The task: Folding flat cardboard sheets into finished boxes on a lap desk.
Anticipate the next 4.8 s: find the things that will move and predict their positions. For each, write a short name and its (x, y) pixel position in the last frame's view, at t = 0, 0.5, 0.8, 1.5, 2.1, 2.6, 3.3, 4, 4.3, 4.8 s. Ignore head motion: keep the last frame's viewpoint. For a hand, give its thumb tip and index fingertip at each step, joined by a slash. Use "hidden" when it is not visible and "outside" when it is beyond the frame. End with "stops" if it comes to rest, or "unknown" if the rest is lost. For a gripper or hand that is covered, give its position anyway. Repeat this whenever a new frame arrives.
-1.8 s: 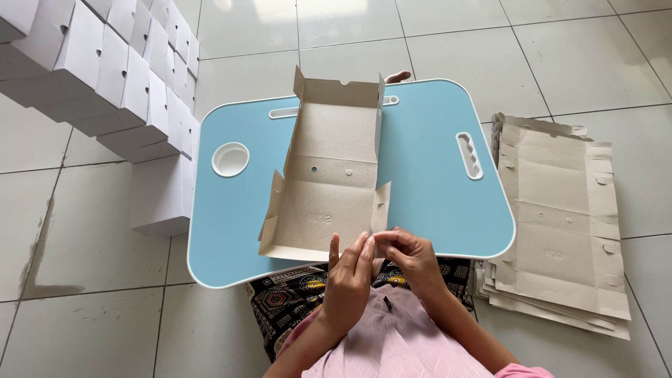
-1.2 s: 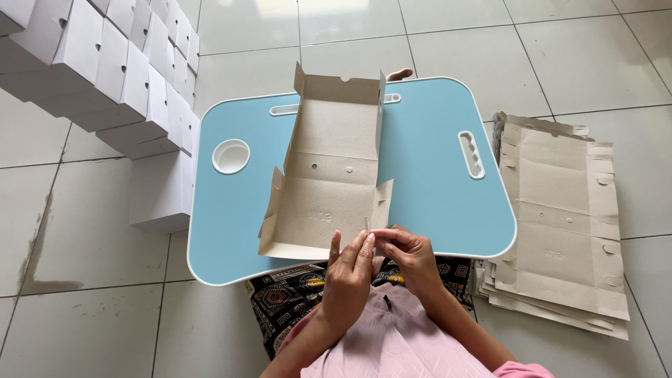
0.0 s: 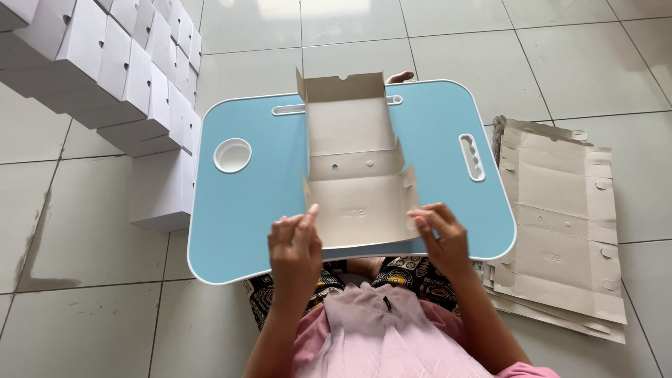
white cardboard folding box: (353, 168) (373, 162) (380, 159) (383, 155) (379, 162) (359, 156) (341, 150) (334, 132) stops
left hand: (312, 229)/(317, 207) (364, 229)/(367, 209) (363, 240)/(356, 220) (376, 225)/(367, 200) (375, 230)/(362, 203) (310, 204)/(308, 187) (383, 123)/(386, 119) (362, 136)/(374, 118) (363, 142)/(368, 129) (368, 143)/(373, 128)
right hand: (418, 218)/(408, 214) (434, 216)/(434, 195) (372, 252)/(371, 231) (400, 229)/(399, 214) (379, 239)/(374, 230) (388, 189)/(387, 184) (392, 157)/(395, 178) (384, 130)/(387, 139) stops

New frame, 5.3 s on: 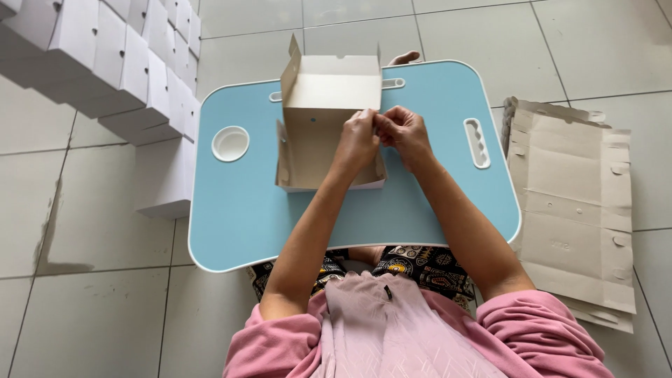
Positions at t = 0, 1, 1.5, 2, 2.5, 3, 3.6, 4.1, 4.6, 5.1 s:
white cardboard folding box: (330, 124) (337, 125) (347, 119) (337, 124) (330, 116) (342, 135) (340, 144) (339, 152) (337, 136) (315, 144)
left hand: (372, 140)/(381, 120) (305, 138)/(299, 121) (294, 143)/(288, 121) (295, 140)/(286, 128) (287, 133)/(283, 133) (296, 150)/(293, 124) (287, 130)/(298, 125) (296, 137)/(304, 124) (271, 152)/(271, 136) (377, 128)/(364, 103)
right hand: (374, 115)/(380, 121) (348, 115)/(353, 106) (311, 132)/(309, 135) (302, 144)/(297, 138) (301, 148)/(294, 142) (347, 113)/(330, 106) (386, 100)/(373, 106) (367, 118)/(378, 86) (355, 126)/(394, 91) (358, 129)/(378, 119)

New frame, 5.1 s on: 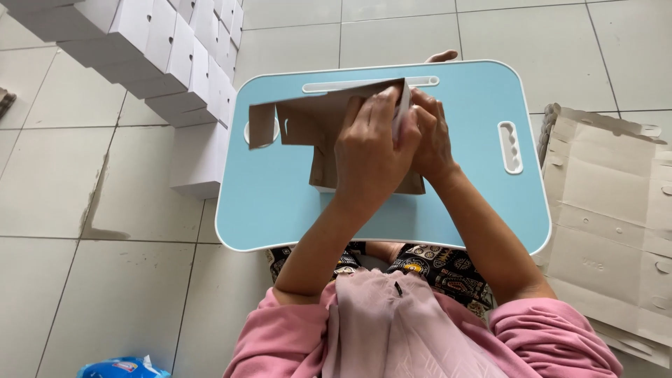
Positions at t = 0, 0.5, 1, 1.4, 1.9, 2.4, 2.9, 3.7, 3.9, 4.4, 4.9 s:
white cardboard folding box: (341, 131) (343, 112) (354, 107) (355, 107) (349, 107) (349, 100) (342, 104) (401, 114) (398, 119) (389, 113) (392, 114)
left hand: (407, 117)/(395, 90) (384, 100)/(393, 79) (410, 104)/(403, 91) (410, 103)/(403, 94) (405, 104)/(405, 97) (399, 105)/(401, 103) (396, 108)/(400, 101) (369, 132)/(328, 85) (377, 127)/(327, 85) (382, 140)/(344, 93) (361, 135)/(353, 119)
right hand: (387, 119)/(408, 109) (410, 101)/(416, 93) (423, 92)/(419, 87) (421, 97)/(418, 89) (414, 97)/(422, 92) (403, 110)/(409, 105) (400, 110)/(402, 105) (465, 66)/(474, 87) (429, 99)/(424, 122) (373, 100)/(378, 109) (368, 87)/(366, 87)

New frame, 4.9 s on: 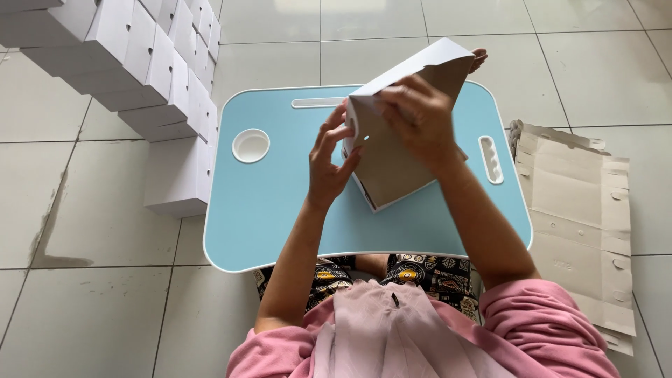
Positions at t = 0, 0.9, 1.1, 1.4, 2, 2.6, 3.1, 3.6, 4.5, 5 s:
white cardboard folding box: (399, 128) (406, 130) (413, 134) (417, 139) (390, 138) (382, 132) (387, 151) (387, 152) (378, 149) (327, 146)
left hand: (365, 147)/(358, 132) (358, 140)/(360, 134) (359, 140)/(354, 130) (361, 150)/(352, 145) (355, 143)/(319, 111) (325, 132)/(326, 118) (321, 144)/(332, 122) (316, 150)/(335, 120) (357, 192)/(349, 163) (293, 185)/(280, 159)
right hand: (380, 102)/(378, 102) (365, 143)/(364, 140) (365, 147)/(367, 145) (371, 149)/(368, 134) (421, 160)/(415, 161) (427, 111)/(422, 117) (421, 134)/(418, 104) (430, 135)/(419, 100) (420, 180)/(422, 146) (359, 174)/(366, 134)

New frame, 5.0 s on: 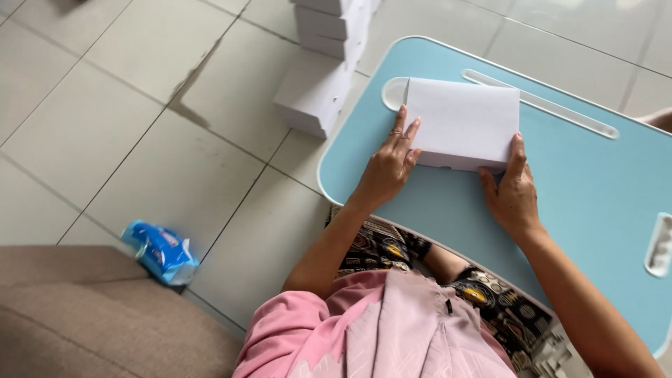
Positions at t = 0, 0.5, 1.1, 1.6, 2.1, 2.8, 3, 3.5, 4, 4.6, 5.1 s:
white cardboard folding box: (460, 124) (299, 109) (284, 91) (287, 85) (286, 63) stops
left hand: (416, 147)/(418, 116) (257, 127)/(244, 120) (263, 104)/(253, 120) (268, 99)/(260, 116) (349, 157)/(345, 123) (534, 248)/(563, 219) (547, 269)/(583, 246) stops
right hand: (480, 168)/(516, 131) (342, 128)/(345, 84) (320, 136)/(313, 100) (318, 138)/(308, 108) (365, 115)/(374, 94) (660, 243)/outside (600, 265)/(642, 284) (585, 268)/(627, 287) (584, 270)/(621, 283) (591, 275)/(637, 273) (637, 291)/(635, 277)

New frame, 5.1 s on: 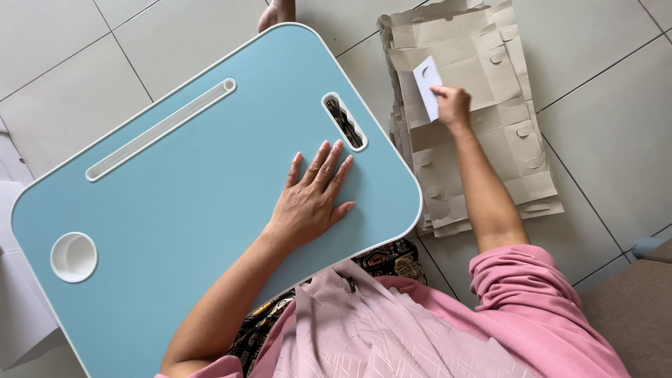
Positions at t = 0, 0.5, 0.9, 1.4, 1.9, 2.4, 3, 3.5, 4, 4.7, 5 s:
flat cardboard box sheet: (475, 111) (515, 95) (287, 168) (196, 186) (225, 175) (224, 193) (229, 192) (230, 190) (229, 189) (234, 214) (228, 175)
left hand: (354, 204)/(350, 159) (340, 199)/(335, 153) (185, 238)/(190, 179) (136, 272)/(89, 241) (261, 320)/(244, 264) (246, 329)/(241, 305) (270, 304)/(254, 279) (266, 314)/(219, 291) (239, 308)/(221, 282) (139, 332)/(101, 294) (127, 235)/(83, 206)
right hand: (439, 92)/(427, 85) (540, 52)/(540, 34) (195, 112)/(169, 84) (160, 226)/(138, 198) (320, 298)/(274, 240) (328, 279)/(308, 266) (313, 231)/(292, 223) (316, 276)/(307, 229) (314, 260)/(297, 225) (328, 183)/(325, 183) (285, 110)/(290, 118)

